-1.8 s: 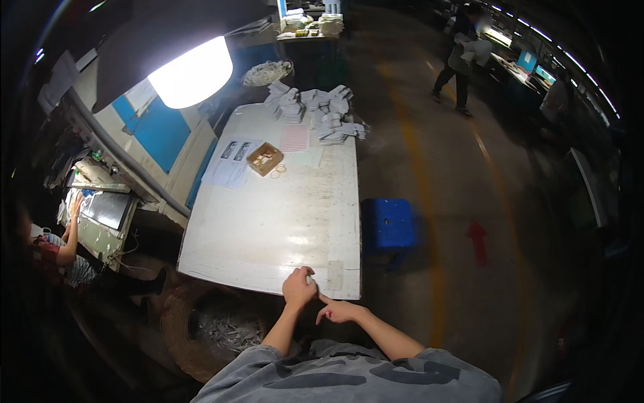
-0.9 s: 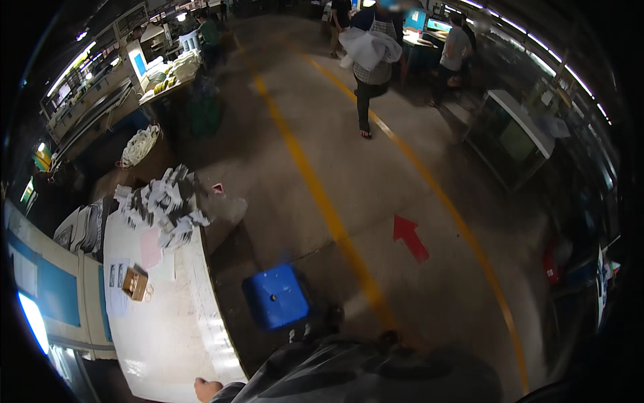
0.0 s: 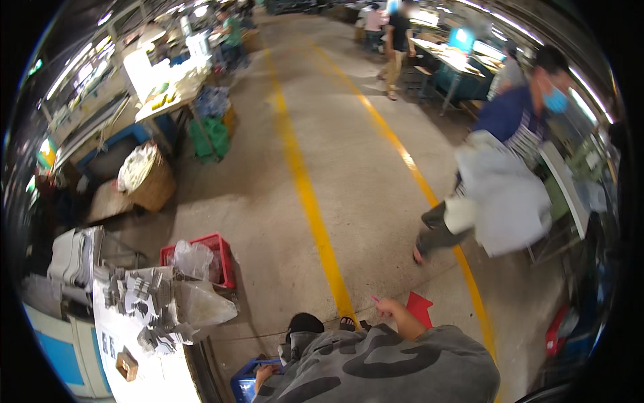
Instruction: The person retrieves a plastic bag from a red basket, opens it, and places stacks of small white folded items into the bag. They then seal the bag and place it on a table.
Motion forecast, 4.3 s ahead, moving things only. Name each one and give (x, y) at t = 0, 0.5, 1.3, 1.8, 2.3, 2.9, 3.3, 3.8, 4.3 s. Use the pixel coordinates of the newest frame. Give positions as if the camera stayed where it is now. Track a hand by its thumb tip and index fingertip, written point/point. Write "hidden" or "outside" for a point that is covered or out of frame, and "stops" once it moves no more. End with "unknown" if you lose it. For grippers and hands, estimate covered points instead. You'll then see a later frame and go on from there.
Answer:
pink pen: (376, 299) (314, 234) (237, 146) (211, 145) (189, 136) (170, 180) (171, 181) (157, 209) (154, 223)
left hand: (272, 360)/(275, 359) (239, 296)/(241, 298) (204, 234)/(207, 239) (152, 184)/(154, 185) (183, 191)/(186, 195) (243, 165)/(243, 167) (247, 190)/(247, 193) (217, 213)/(215, 214) (190, 260)/(192, 266)
right hand: (375, 307)/(377, 312) (311, 239)/(312, 245) (235, 148)/(238, 152) (210, 149)/(213, 153) (190, 139)/(192, 138) (170, 184)/(174, 187) (173, 188)/(178, 188) (161, 207)/(164, 208) (157, 222)/(162, 223)

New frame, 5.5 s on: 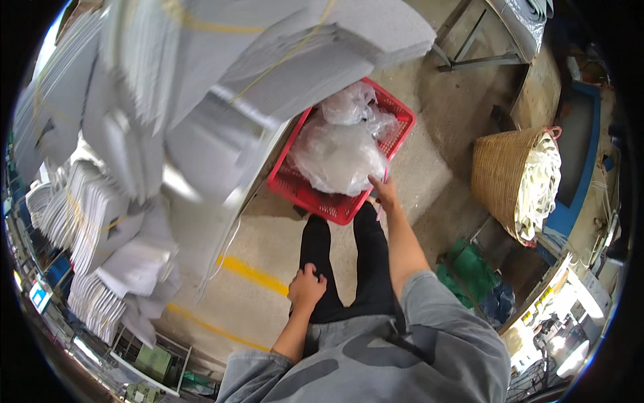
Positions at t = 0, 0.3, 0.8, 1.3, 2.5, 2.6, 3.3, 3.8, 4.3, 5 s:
pink pen: (380, 201) (359, 181) (368, 199) (350, 195) (322, 166) (314, 162) (408, 201) (461, 269) (427, 185) (397, 140)
large clear plastic bag: (337, 156) (328, 155) (343, 162) (322, 162) (346, 139) (338, 137) (368, 160) (367, 181) (363, 186) (333, 198)
small stack of white cards: hidden hidden (331, 223) (296, 202) hidden hidden hidden hidden hidden hidden
left hand: (321, 275)/(312, 267) (319, 246)/(311, 239) (332, 189)/(334, 191) (303, 187)/(287, 169) (288, 201)/(299, 170) (289, 200)/(296, 163) (296, 200)/(290, 151) (300, 209)/(295, 153) (310, 215)/(322, 172) (328, 261)/(329, 254)
right hand: (370, 176)/(381, 176) (348, 170)/(347, 175) (362, 204)/(367, 190) (334, 189)/(333, 191) (330, 182)/(322, 157) (330, 182)/(318, 160) (413, 187)/(421, 155) (444, 268)/(419, 211) (418, 177)/(419, 158) (392, 118)/(380, 126)

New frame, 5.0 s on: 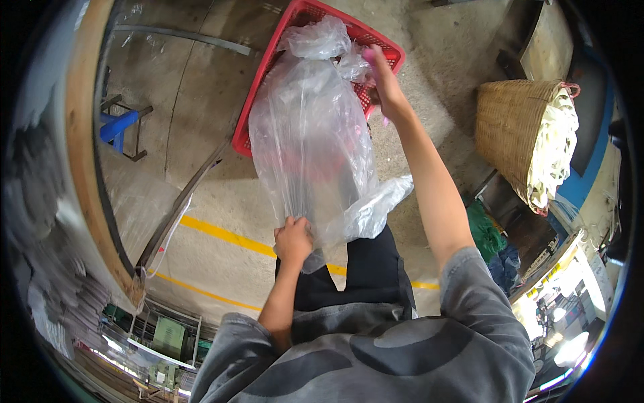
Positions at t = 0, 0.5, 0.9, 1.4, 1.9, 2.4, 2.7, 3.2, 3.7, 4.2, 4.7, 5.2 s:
pink pen: (376, 83) (285, 91) (311, 139) (426, 384) outside outside (294, 388) (201, 400) (169, 379) (92, 345) (59, 313) (38, 290)
large clear plastic bag: (314, 156) (306, 173) (338, 134) hidden hidden hidden (311, 81) (311, 81) (311, 81) hidden hidden hidden
clear plastic bag: (316, 39) (308, 56) (288, 214) outside hidden outside outside (164, 396) (145, 381) (83, 344) (51, 306) (35, 286)
small stack of white cards: hidden hidden (273, 279) (233, 306) (186, 335) (224, 376) (243, 393) (182, 380) (174, 369) (98, 336) (70, 308) (53, 280)
left hand: (305, 234)/(305, 225) (293, 228)/(293, 218) (263, 243)/(273, 226) (148, 309)/(160, 267) (133, 332)/(130, 309) outside (221, 384)/(218, 389) (168, 367)/(161, 359) (162, 356)/(157, 349) (99, 326)/(94, 322) (70, 295)/(68, 292) (48, 278)/(46, 272)
right hand: (366, 54)/(355, 66) (286, 84)/(282, 93) (316, 252)/(323, 204) outside/(434, 350) unknown

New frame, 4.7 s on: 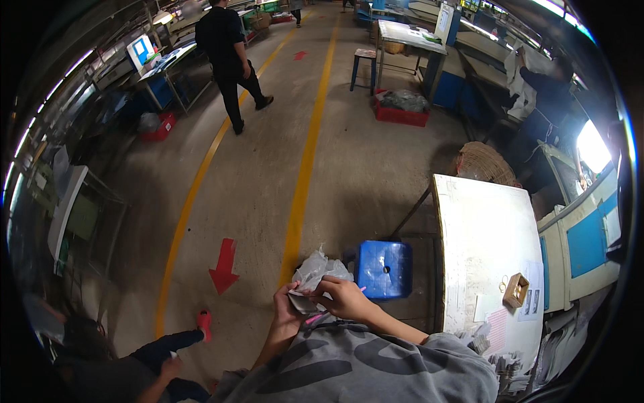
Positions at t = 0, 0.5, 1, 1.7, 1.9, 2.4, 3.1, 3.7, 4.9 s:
pink pen: (332, 307) (308, 209) (345, 166) (407, 128) (429, 130) (455, 143) (490, 177) (494, 186) (477, 199)
clear plastic bag: (320, 270) (292, 186) (325, 156) (402, 116) (425, 123) (473, 125) (502, 169) (507, 181) (498, 194)
small stack of white cards: (303, 301) (283, 218) (315, 170) (388, 131) (407, 124) (455, 128) (486, 162) (493, 177) hidden
single white card: hidden (287, 167) (324, 134) (415, 100) (436, 102) (477, 120) (510, 160) (517, 179) (496, 190)
left hand: (292, 280)/(298, 279) (275, 195)/(286, 197) (307, 147)/(315, 160) (400, 117)/(402, 124) (422, 118)/(421, 123) (472, 138)/(468, 139) (503, 177)/(497, 181) (502, 193)/(498, 192) (485, 194)/(482, 201)
right hand: (315, 298)/(317, 294) (301, 196)/(311, 199) (333, 159)/(334, 156) (413, 121)/(416, 126) (429, 120)/(431, 126) (465, 142)/(464, 148) (499, 180)/(497, 185) (503, 192)/(507, 204) (483, 203)/(478, 209)

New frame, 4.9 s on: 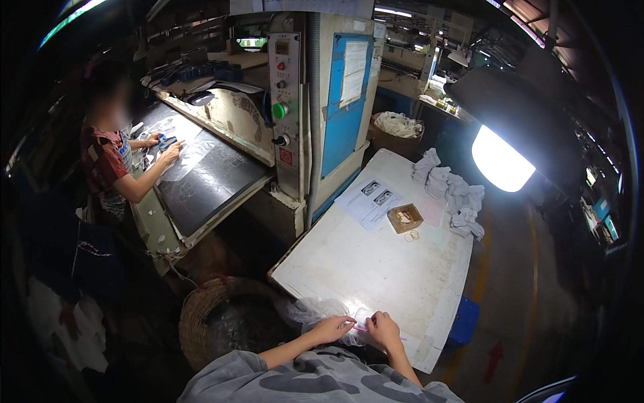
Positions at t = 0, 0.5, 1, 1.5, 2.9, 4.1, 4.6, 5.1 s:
pink pen: (366, 329) (357, 333) (418, 321) (402, 327) (378, 329) stops
clear plastic bag: (314, 312) (312, 314) (304, 309) (305, 319) (302, 310) stops
left hand: (351, 326)/(352, 323) (351, 325)/(347, 329) (323, 300)/(323, 308) (365, 321)/(351, 322) (356, 316)/(347, 313) (353, 315)/(343, 311) stops
right hand: (367, 320)/(373, 320) (353, 334)/(357, 333) (413, 319)/(414, 314) (394, 314)/(392, 314) (370, 315)/(370, 312) (366, 318)/(369, 318) (367, 311)/(366, 317) (368, 312)/(364, 319)

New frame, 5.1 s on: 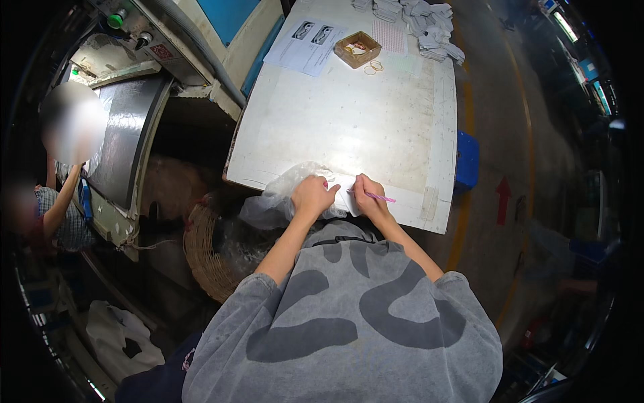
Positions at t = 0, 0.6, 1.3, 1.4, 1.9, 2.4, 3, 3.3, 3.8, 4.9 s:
pink pen: (375, 196) (370, 197) (372, 199) (370, 202) (371, 205) (382, 197) (357, 191) (355, 188) (344, 187) (313, 184)
left hand: (337, 188)/(323, 188) (338, 188)/(324, 188) (338, 188)/(324, 188) (338, 189)/(324, 188) (338, 189)/(323, 188) (339, 190)/(324, 189) (338, 195)/(324, 190) (338, 196)/(325, 191) (330, 197)/(325, 191) (321, 191)/(313, 193)
right hand: (356, 177)/(356, 187) (353, 181)/(356, 187) (355, 184)/(358, 191) (353, 187)/(357, 194) (354, 188)/(357, 195) (361, 178)/(363, 189) (344, 175)/(335, 186) (343, 172)/(336, 187) (330, 176)/(328, 190) (345, 219)/(362, 197)

